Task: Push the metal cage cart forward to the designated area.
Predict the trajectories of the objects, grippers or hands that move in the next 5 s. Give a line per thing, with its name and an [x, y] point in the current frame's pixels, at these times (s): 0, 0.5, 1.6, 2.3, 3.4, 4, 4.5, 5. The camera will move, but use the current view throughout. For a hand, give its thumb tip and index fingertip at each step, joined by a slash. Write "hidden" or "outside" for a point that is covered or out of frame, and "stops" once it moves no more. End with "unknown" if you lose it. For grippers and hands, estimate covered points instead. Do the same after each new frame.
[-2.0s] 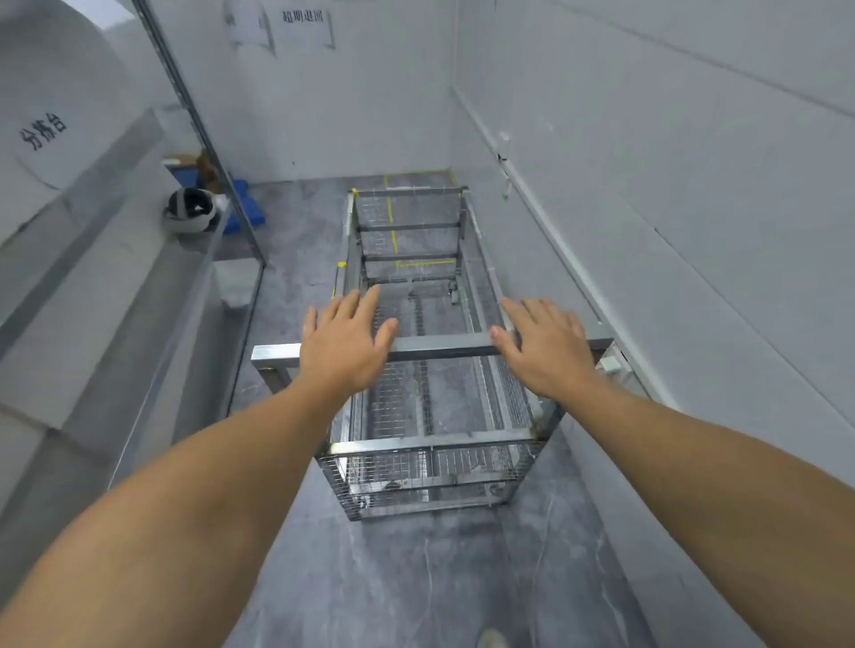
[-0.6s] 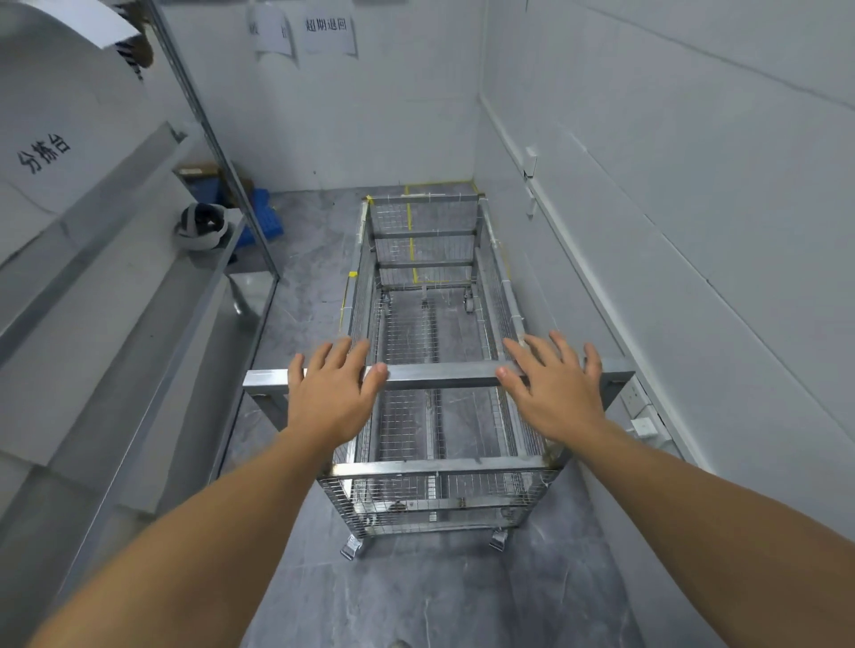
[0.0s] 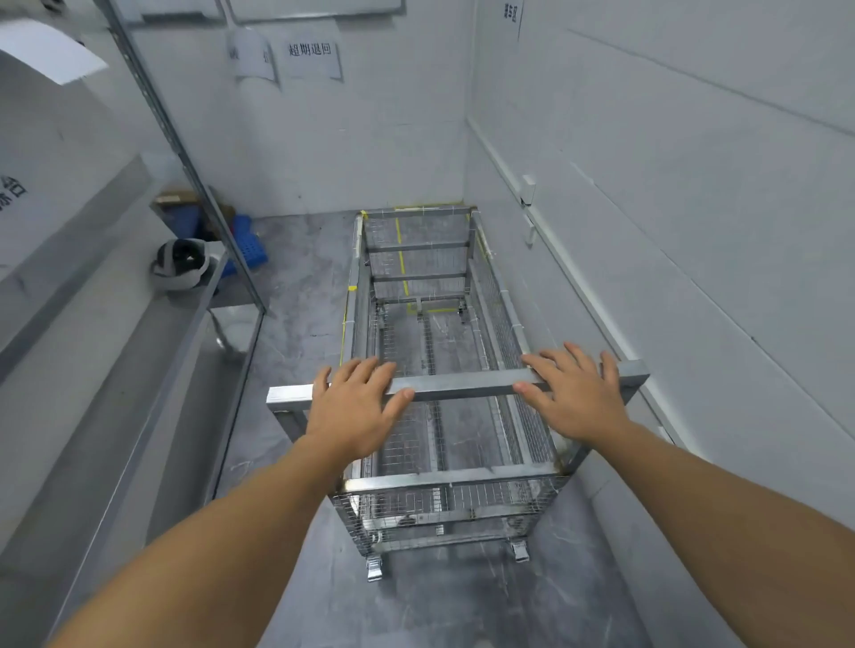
metal wire cage cart: [433, 379] [426, 308] [382, 206] [386, 160] [412, 124] stops
left hand: [406, 386]/[393, 365] [384, 303]/[376, 297] [352, 197]/[350, 192] [371, 153]/[368, 152] [395, 117]/[390, 122] [398, 110]/[393, 116] [401, 108]/[396, 114] [400, 107]/[398, 107]
right hand: [520, 378]/[523, 353] [477, 307]/[485, 295] [415, 202]/[428, 197] [422, 152]/[434, 154] [438, 118]/[445, 120] [438, 112]/[447, 114] [442, 107]/[449, 112] [442, 106]/[448, 111]

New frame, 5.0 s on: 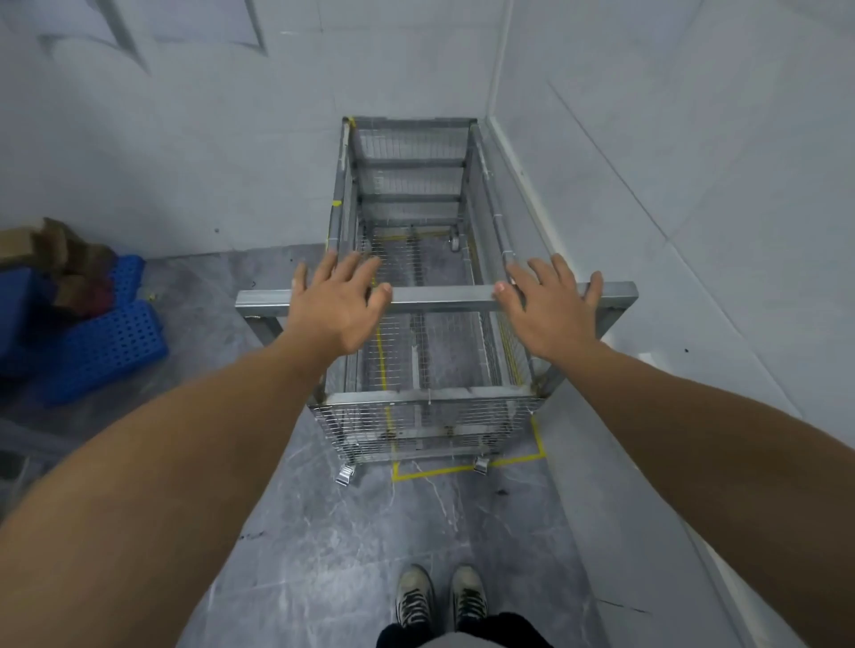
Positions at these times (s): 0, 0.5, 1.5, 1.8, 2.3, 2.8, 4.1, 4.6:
left hand: [384, 282]/[375, 255] [388, 276]/[372, 242] [400, 272]/[380, 247] [396, 272]/[376, 245] [392, 273]/[372, 245] [370, 290]/[358, 263] [370, 300]/[352, 289] [369, 300]/[351, 296]
right hand: [504, 282]/[509, 268] [503, 280]/[507, 267] [502, 282]/[509, 258] [498, 283]/[508, 259] [500, 282]/[508, 259] [476, 297]/[485, 265] [478, 300]/[490, 290] [478, 298]/[492, 290]

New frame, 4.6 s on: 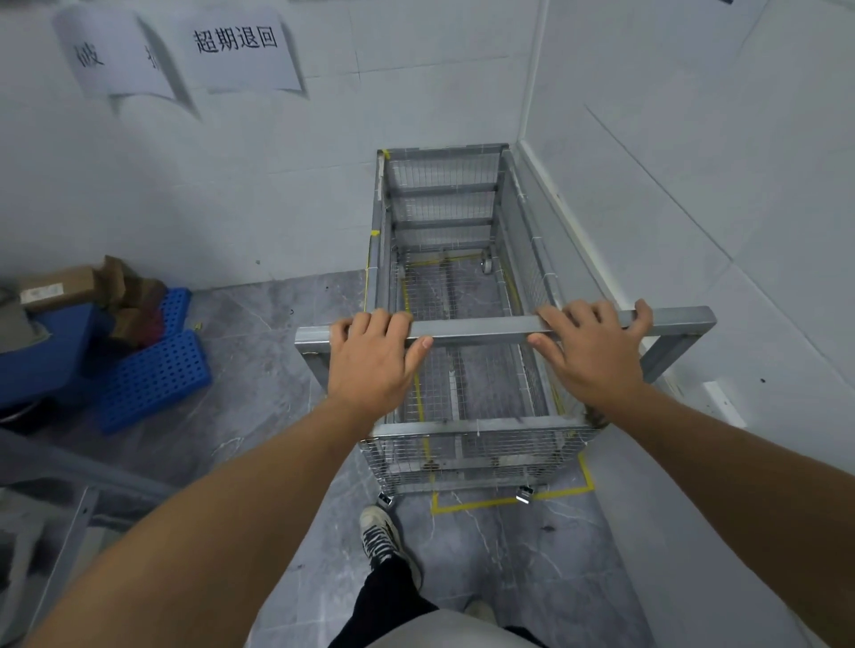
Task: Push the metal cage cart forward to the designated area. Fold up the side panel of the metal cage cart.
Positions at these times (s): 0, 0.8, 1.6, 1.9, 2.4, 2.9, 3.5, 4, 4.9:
metal wire cage cart: [462, 331] [460, 330] [455, 326] [456, 326] [464, 321] [478, 312] [480, 314] stops
left hand: [423, 335]/[403, 330] [421, 336]/[410, 315] [340, 327]/[359, 325] [350, 325]/[366, 325] [390, 320]/[400, 326] [451, 310]/[455, 316] [484, 301]/[483, 308] [459, 318]/[465, 302] [441, 340]/[456, 313]
right hand: [535, 331]/[547, 320] [535, 320]/[541, 306] [483, 323]/[534, 307] [489, 315]/[541, 303] [544, 298]/[585, 284] [598, 279]/[628, 264] [632, 266]/[661, 249] [607, 274]/[632, 264] [538, 303]/[565, 289]

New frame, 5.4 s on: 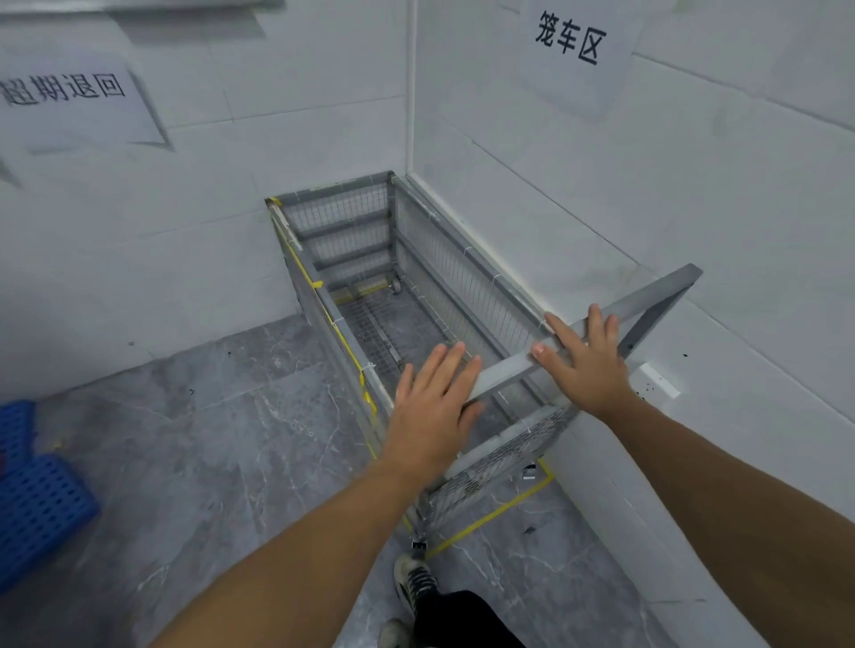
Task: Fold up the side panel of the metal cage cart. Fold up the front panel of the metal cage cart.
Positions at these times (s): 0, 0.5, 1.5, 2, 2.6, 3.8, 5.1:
metal wire cage cart: [414, 347] [418, 349] [414, 346] [414, 346] [405, 334] [420, 330] [419, 324]
left hand: [479, 399]/[473, 359] [490, 397]/[488, 364] [361, 324]/[354, 288] [325, 333]/[330, 305] [338, 316]/[340, 294] [319, 289]/[328, 275] [326, 277]/[342, 265]
right hand: [536, 346]/[547, 315] [544, 340]/[557, 313] [435, 284]/[457, 262] [360, 341]/[382, 335] [371, 366]/[393, 361] [359, 359]/[382, 361] [350, 319]/[370, 321]

